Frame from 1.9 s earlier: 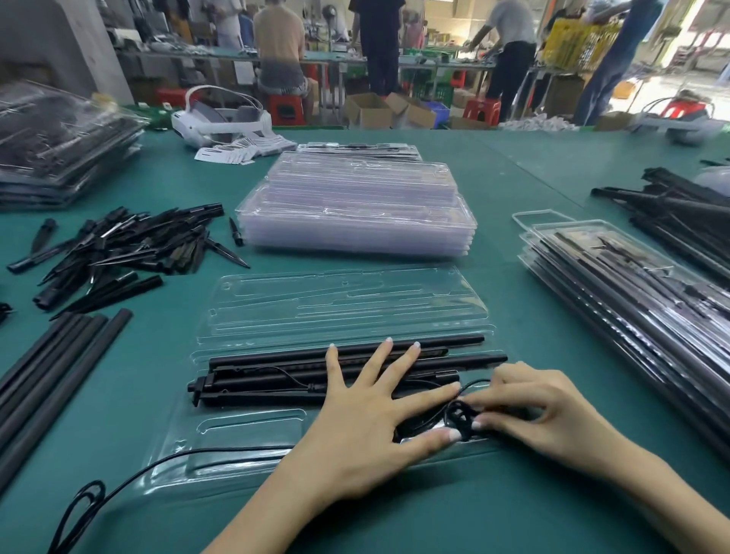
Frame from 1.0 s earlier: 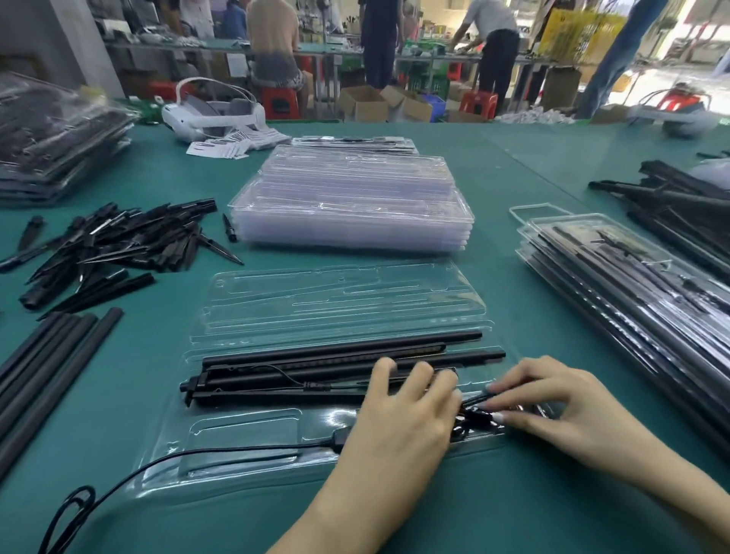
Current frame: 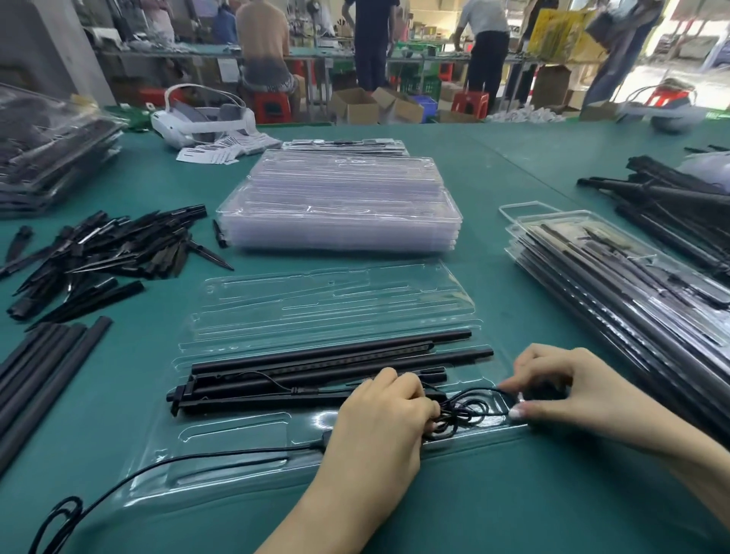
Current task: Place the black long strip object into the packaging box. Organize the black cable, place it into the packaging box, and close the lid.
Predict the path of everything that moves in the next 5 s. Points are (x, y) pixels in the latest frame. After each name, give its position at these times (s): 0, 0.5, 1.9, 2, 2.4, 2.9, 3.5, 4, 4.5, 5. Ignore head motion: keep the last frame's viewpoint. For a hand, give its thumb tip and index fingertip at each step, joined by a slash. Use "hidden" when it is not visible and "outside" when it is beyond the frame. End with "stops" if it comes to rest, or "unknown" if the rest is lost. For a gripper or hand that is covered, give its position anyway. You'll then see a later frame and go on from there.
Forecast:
clear plastic clamshell box: (323, 380) (323, 380) (323, 380) (323, 380) (323, 380) (323, 380) (343, 368) (319, 408) (327, 406) (336, 403)
black cable with inline controller: (451, 416) (451, 416) (347, 438) (349, 438) (356, 437) (357, 434) (357, 437) stops
left hand: (426, 455)/(437, 445) (457, 417)/(461, 376) (420, 486)/(432, 443) (442, 486)/(447, 434) (487, 504)/(460, 445) (463, 528)/(445, 452) (452, 457)/(449, 464) (470, 550)/(476, 470) (289, 393)/(295, 339) (312, 409)/(342, 373)
right hand: (511, 424)/(503, 399) (499, 430)/(495, 404) (474, 418)/(502, 415) (475, 414)/(505, 423) (514, 426)/(491, 403) (485, 302)/(479, 273) (491, 275)/(480, 258) (442, 409)/(399, 356) (443, 401)/(412, 348) (406, 389)/(383, 335)

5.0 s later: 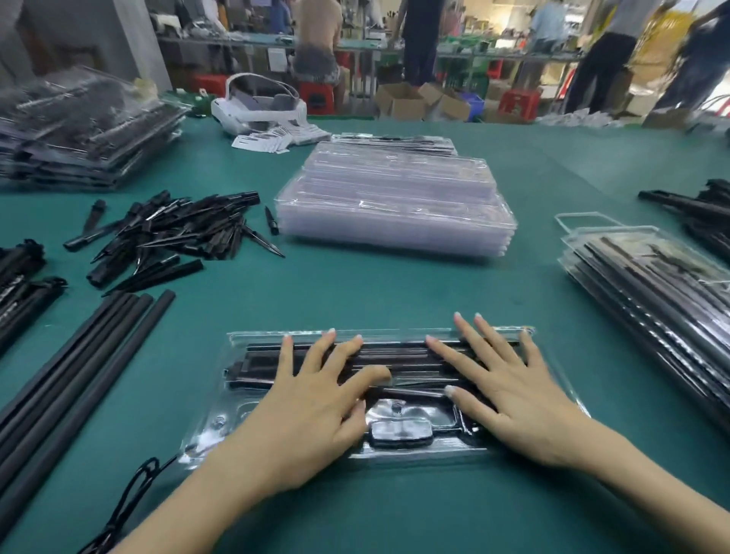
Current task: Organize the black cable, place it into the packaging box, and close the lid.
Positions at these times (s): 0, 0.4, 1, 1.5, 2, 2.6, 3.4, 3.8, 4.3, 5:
clear plastic clamshell box: (386, 394) (377, 391) (381, 390) (380, 388) (381, 390) (378, 390) (390, 359) (368, 331) (371, 370) (373, 379)
black cable with inline controller: (401, 432) (474, 424) (471, 421) (470, 422) (473, 422) (471, 422) (405, 389) (389, 360) (418, 335) (411, 329)
left hand: (365, 396)/(390, 366) (488, 357)/(486, 304) (487, 362)/(448, 311) (495, 357)/(446, 301) (490, 358)/(457, 303) (485, 359)/(453, 308) (366, 351)/(335, 293) (351, 327)/(305, 278) (386, 344)/(353, 336) (379, 374)/(362, 349)
right hand: (456, 389)/(433, 333) (479, 363)/(474, 307) (568, 372)/(546, 368) (559, 406)/(558, 417) (552, 404)/(564, 432) (551, 403)/(567, 430) (543, 347)/(524, 342) (375, 350)/(388, 340) (391, 319)/(398, 332) (383, 332)/(393, 350)

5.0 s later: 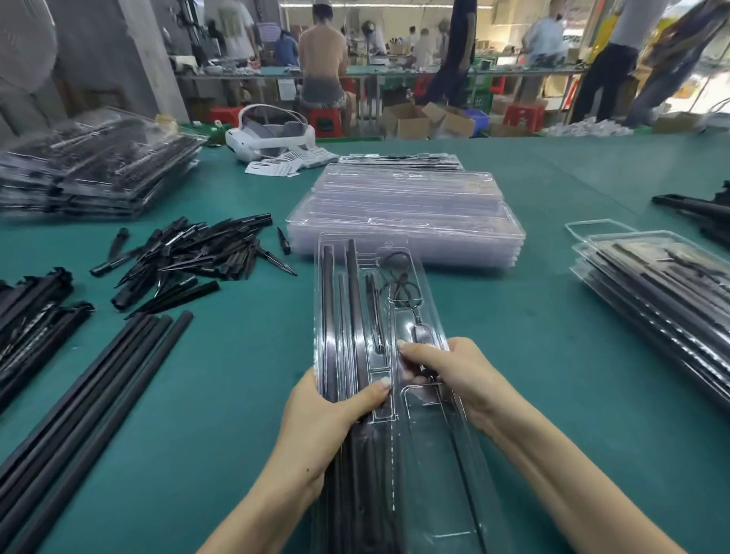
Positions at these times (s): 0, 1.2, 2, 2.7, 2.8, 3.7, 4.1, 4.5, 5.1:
clear plastic clamshell box: (386, 394) (384, 394) (380, 399) (381, 396) (381, 394) (386, 412) (328, 393) (317, 388) (312, 388)
black cable with inline controller: (422, 343) (416, 349) (412, 353) (416, 357) (415, 356) (425, 369) (353, 324) (343, 322) (339, 319)
left hand: (391, 388)/(374, 364) (388, 387)/(363, 357) (389, 399)/(361, 362) (385, 405)/(362, 371) (387, 405)/(357, 367) (381, 403)/(374, 378) (318, 369)/(307, 364) (318, 365)/(302, 358) (314, 361)/(298, 344)
right hand: (394, 346)/(405, 364) (390, 341)/(398, 360) (385, 347)/(401, 364) (386, 364)/(396, 371) (386, 363)/(398, 368) (388, 352)/(399, 366) (379, 463)/(382, 506) (383, 509)/(404, 530) (403, 508)/(406, 546)

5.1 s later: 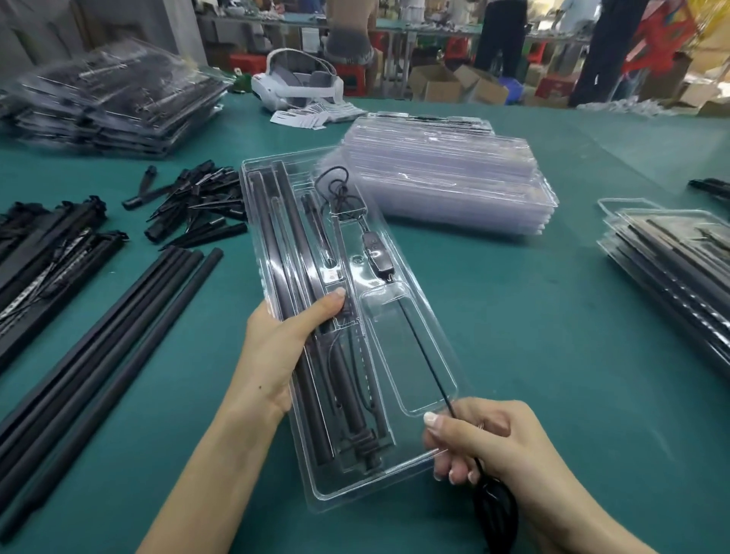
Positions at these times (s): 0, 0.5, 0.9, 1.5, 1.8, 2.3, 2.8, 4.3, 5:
clear plastic clamshell box: (348, 318) (358, 321) (367, 322) (361, 338) (356, 331) (362, 344) (440, 313) (433, 340) (433, 344)
black cable with inline controller: (379, 256) (388, 268) (406, 272) (410, 286) (399, 286) (410, 291) (495, 312) (468, 358) (462, 371)
left hand: (353, 292)/(331, 282) (362, 302)/(338, 288) (369, 311)/(350, 295) (357, 308)/(349, 294) (357, 311)/(333, 287) (332, 283)/(351, 282) (399, 447)/(374, 411) (321, 454)/(317, 429) (293, 426)/(305, 438)
right hand: (429, 425)/(428, 458) (408, 457)/(418, 470) (395, 474)/(435, 490) (382, 501)/(424, 518) (381, 464)/(393, 496) (385, 487)/(413, 513) (376, 427)/(363, 462) (321, 436)/(321, 440) (298, 438)/(296, 433)

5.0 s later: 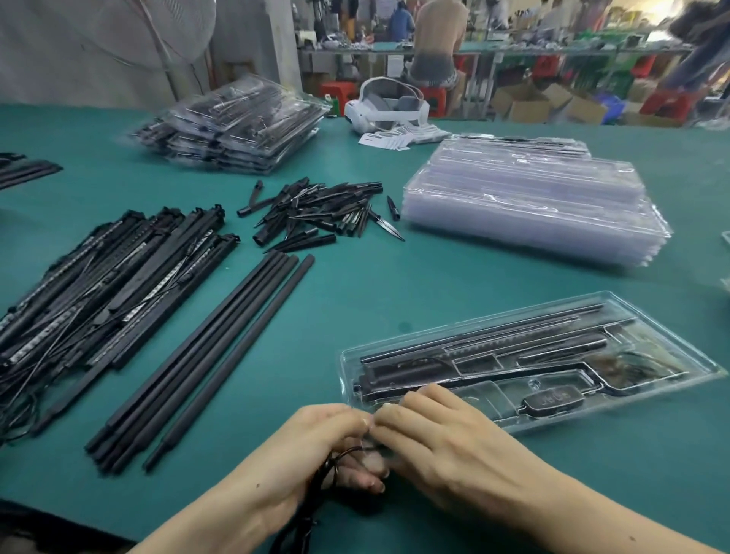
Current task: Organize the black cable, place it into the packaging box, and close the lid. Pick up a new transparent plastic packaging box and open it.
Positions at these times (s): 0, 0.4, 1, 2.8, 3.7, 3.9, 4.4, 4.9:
clear plastic clamshell box: (519, 368) (521, 373) (518, 377) outside outside outside stops
black cable with inline controller: (553, 400) (548, 407) (545, 408) outside hidden hidden hidden hidden
left hand: (376, 425)/(386, 438) (368, 430)/(385, 442) (380, 441)/(381, 436) outside outside/(671, 265) (532, 257)/(521, 219) (460, 239)/(479, 201) (461, 245)/(486, 202)
right hand: (382, 436)/(377, 432) (378, 441)/(371, 435) (408, 451)/(408, 403) unknown

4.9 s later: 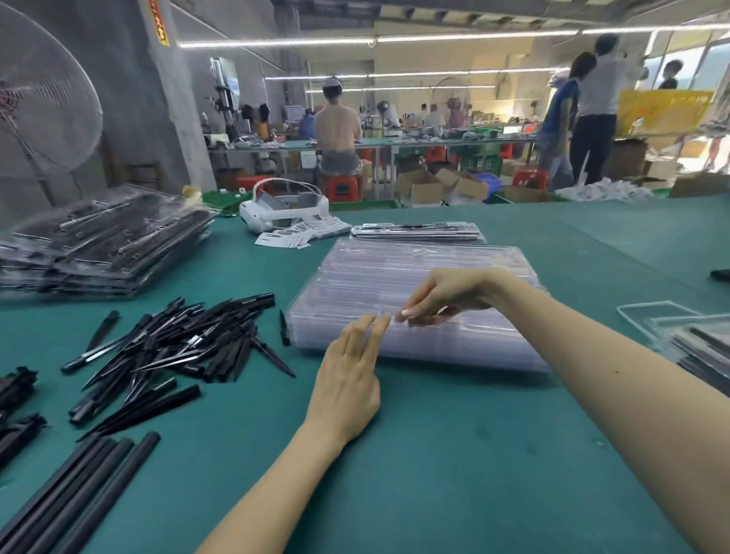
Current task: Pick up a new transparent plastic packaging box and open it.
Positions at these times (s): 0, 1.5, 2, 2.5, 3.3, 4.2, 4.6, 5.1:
clear plastic clamshell box: (416, 288) (430, 279) (434, 307) (439, 348) outside outside stops
long black rod: (112, 493) (112, 493) (112, 493) (112, 493) outside outside outside (379, 549)
short black plastic spike: hidden hidden hidden hidden (102, 455) (102, 455) (102, 455) (173, 401)
left hand: (361, 376)/(381, 319) (399, 357)/(391, 294) (399, 357)/(391, 304) (220, 319)/(270, 322) (121, 443)/(74, 494) outside outside (178, 402)/(186, 371)
right hand: (403, 317)/(397, 321) (390, 282)/(400, 256) unknown

